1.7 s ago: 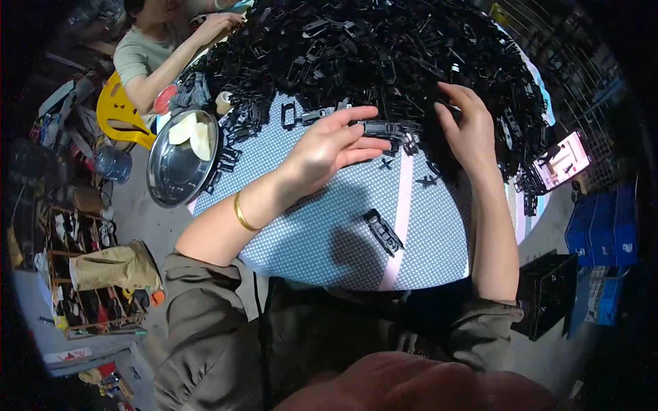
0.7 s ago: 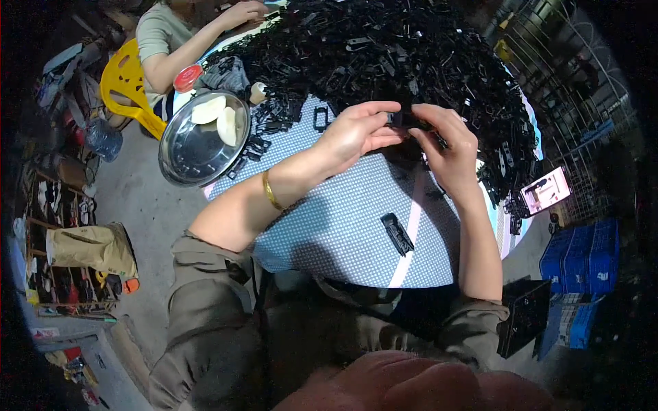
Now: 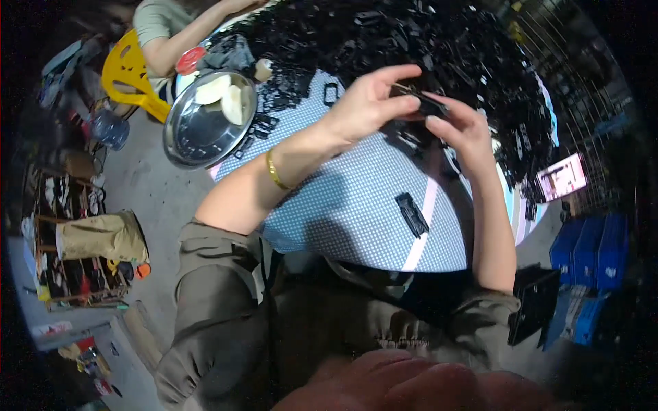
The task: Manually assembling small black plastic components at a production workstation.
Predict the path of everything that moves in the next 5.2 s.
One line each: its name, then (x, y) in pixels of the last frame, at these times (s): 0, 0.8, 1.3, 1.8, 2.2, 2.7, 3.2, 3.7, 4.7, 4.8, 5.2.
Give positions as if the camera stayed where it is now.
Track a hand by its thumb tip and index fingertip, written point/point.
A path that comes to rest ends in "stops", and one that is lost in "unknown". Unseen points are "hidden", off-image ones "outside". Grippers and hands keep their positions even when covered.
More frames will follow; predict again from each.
black plastic buckle body: (419, 102) (406, 180) stops
black plastic buckle body: hidden hidden hidden hidden hidden (491, 91) (419, 166) (423, 147) (432, 103) (436, 106) (438, 108)
left hand: (416, 101)/(421, 73) (404, 95)/(401, 88) (380, 79)/(380, 73) (426, 114)/(433, 107) (469, 87)/(472, 83) (483, 93)/(484, 84) (399, 64)/(397, 54) (442, 184)/(440, 161) (428, 108)/(431, 91) stops
right hand: (426, 123)/(422, 99) (483, 180)/(483, 175) (476, 152)/(482, 140) (504, 104)/(504, 94) (550, 121)/(547, 112) (506, 105)/(513, 95) (462, 93)/(463, 83) (476, 115)/(478, 100) (466, 125)/(465, 109) (463, 127)/(464, 110) (464, 130)/(462, 112)

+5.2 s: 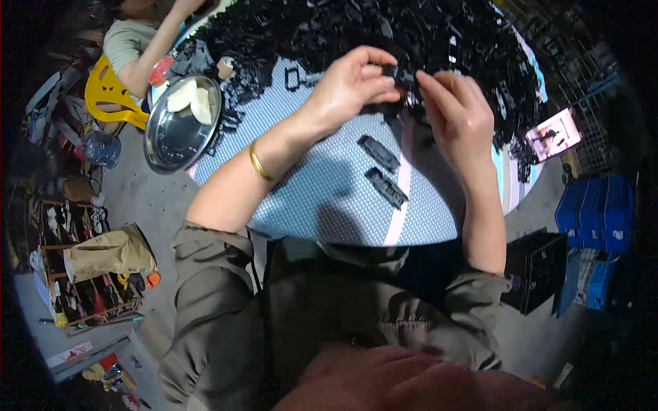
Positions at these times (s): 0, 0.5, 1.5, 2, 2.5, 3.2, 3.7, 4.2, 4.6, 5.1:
black plastic buckle body: (401, 76) (399, 89) (376, 63) (380, 65) (398, 84) (394, 86) (395, 90) (412, 155) (403, 163) (390, 173)
black plastic rectangular frame: hidden hidden hidden (408, 83) (424, 83) (409, 91) (403, 93) hidden hidden hidden
left hand: (389, 79)/(392, 64) (388, 82)/(393, 75) (365, 57)/(370, 50) (355, 55)/(370, 51) (381, 78)/(392, 73) (390, 79)/(395, 68) (392, 82)/(399, 72) (411, 153)/(420, 144) (378, 192)/(410, 188) (396, 88)/(405, 67)
right hand: (431, 94)/(424, 75) (423, 96)/(412, 80) (444, 79)/(443, 70) (422, 92)/(426, 88) (424, 91)/(421, 65) (406, 103)/(409, 78) (412, 95)/(405, 81) (454, 75)/(453, 72) (412, 107)/(414, 90) (418, 85)/(418, 74)

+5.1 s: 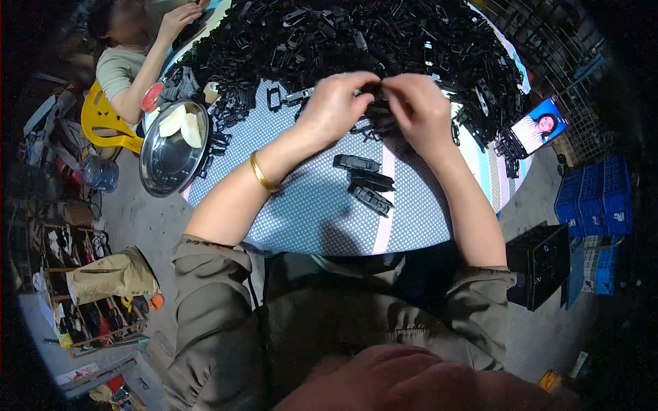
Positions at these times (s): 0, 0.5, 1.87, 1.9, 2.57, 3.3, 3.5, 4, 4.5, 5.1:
black plastic buckle body: (372, 90) (342, 78) (357, 88) (360, 90) (369, 97) (346, 79) (363, 93) (361, 97) (370, 97) (385, 181)
black plastic rectangular frame: hidden (357, 123) (357, 123) (357, 123) (357, 123) (354, 123) (377, 96) (377, 105) (377, 100) hidden
left hand: (372, 97)/(378, 76) (335, 76)/(340, 65) (347, 82)/(353, 74) (352, 84)/(357, 76) (355, 93)/(367, 81) (328, 70)/(337, 65) (348, 82)/(359, 78) (365, 101)/(363, 83) (364, 97)/(368, 79) (373, 131)/(373, 125)
right hand: (391, 91)/(390, 81) (397, 128)/(390, 116) (394, 100)/(388, 88) (399, 93)/(394, 86) (387, 96)/(394, 104) (370, 129)/(363, 111) (385, 107)/(386, 86) (380, 116)/(376, 94) (384, 106)/(378, 92) (386, 121)/(387, 111)

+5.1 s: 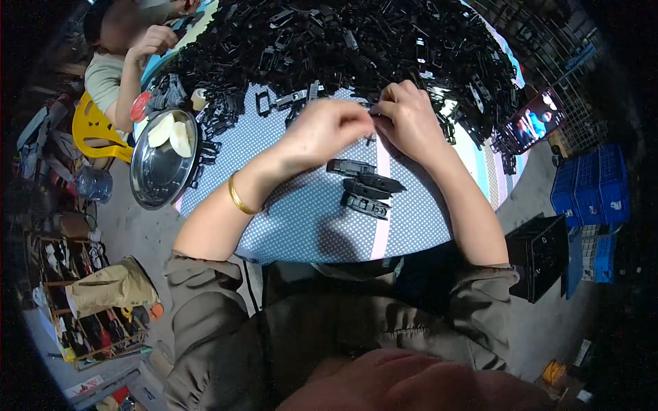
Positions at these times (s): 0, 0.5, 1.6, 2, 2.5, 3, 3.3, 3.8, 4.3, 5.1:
black plastic buckle body: hidden (343, 75) (357, 78) (357, 88) (358, 97) (352, 100) (340, 76) (363, 101) stops
black plastic rectangular frame: hidden hidden (374, 156) (374, 156) (374, 156) (374, 156) (376, 136) (380, 97) (374, 102) (370, 106)
left hand: (366, 132)/(365, 126) (344, 80)/(344, 62) (363, 94)/(354, 55) (361, 101)/(365, 72) (347, 88)/(354, 83) (346, 81)/(359, 75) (322, 71)/(331, 66) (345, 89)/(361, 88) (346, 89)/(362, 90) (363, 103)/(368, 82)
right hand: (378, 121)/(379, 111) (434, 70)/(435, 67) (374, 91)/(370, 79) (404, 79)/(402, 69) (383, 106)/(374, 95) (375, 105)/(360, 88) (361, 154)/(378, 134) (388, 104)/(387, 83) (387, 111)/(383, 89) (381, 114)/(372, 97)

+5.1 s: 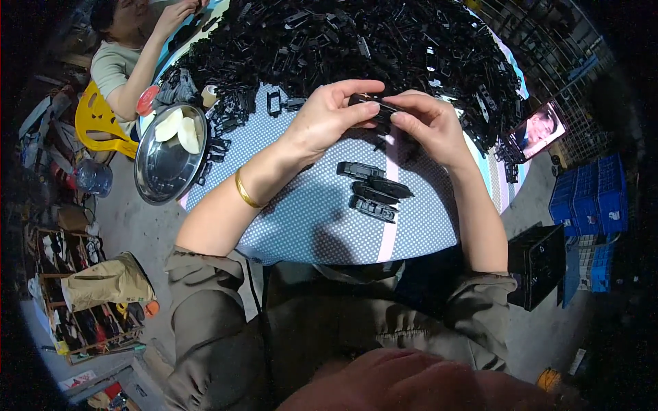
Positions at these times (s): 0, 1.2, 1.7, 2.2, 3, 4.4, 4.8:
black plastic buckle body: (374, 109) (411, 181) stops
black plastic buckle body: hidden hidden (384, 86) (371, 97) (364, 102) (379, 93) (352, 76)
left hand: (377, 108)/(381, 88) (386, 98)/(386, 96) (377, 87)/(376, 83) (373, 94)/(376, 85) (361, 106)/(363, 95) (369, 88)/(372, 72) (336, 72)/(343, 65)
right hand: (393, 120)/(385, 103) (427, 81)/(432, 66) (409, 87)/(411, 70) (390, 109)/(389, 88) (402, 101)/(403, 87) (389, 107)/(393, 79) (374, 127)/(366, 117)

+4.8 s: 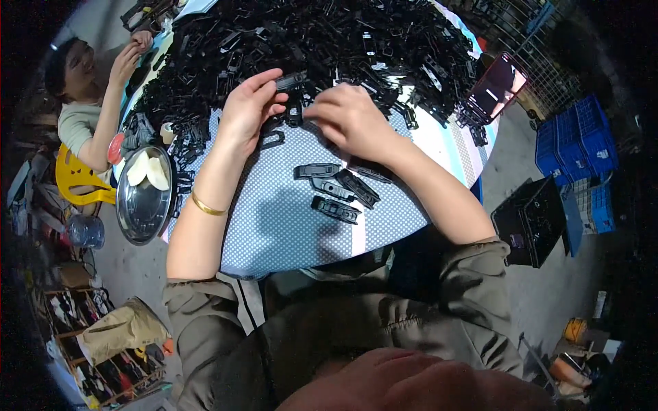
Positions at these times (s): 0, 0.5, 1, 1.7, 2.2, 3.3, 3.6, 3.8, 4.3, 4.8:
black plastic buckle body: (290, 81) (317, 104) (320, 109) (311, 106) (315, 113) (315, 93) (319, 94) (348, 131) (338, 168) (338, 168)
black plastic rectangular frame: (313, 117) (325, 102) (324, 109) (317, 104) hidden (320, 92) (322, 94) hidden hidden hidden
left hand: (273, 82)/(280, 73) (306, 101)/(317, 92) (313, 109)/(324, 99) (317, 111)/(317, 95) (329, 116)/(332, 104) (313, 99)/(305, 78) (316, 99)/(316, 74) (338, 129)/(345, 115) (342, 123)/(342, 106) (322, 106)/(319, 93)
right hand: (322, 125)/(311, 117) (331, 99)/(330, 94) (327, 104)/(334, 97) (325, 102)/(334, 100) (325, 105)/(322, 104) (336, 94)/(348, 68) (341, 96)/(335, 85) (379, 52)/(363, 71) (414, 110)/(410, 101) (412, 83)/(414, 72)

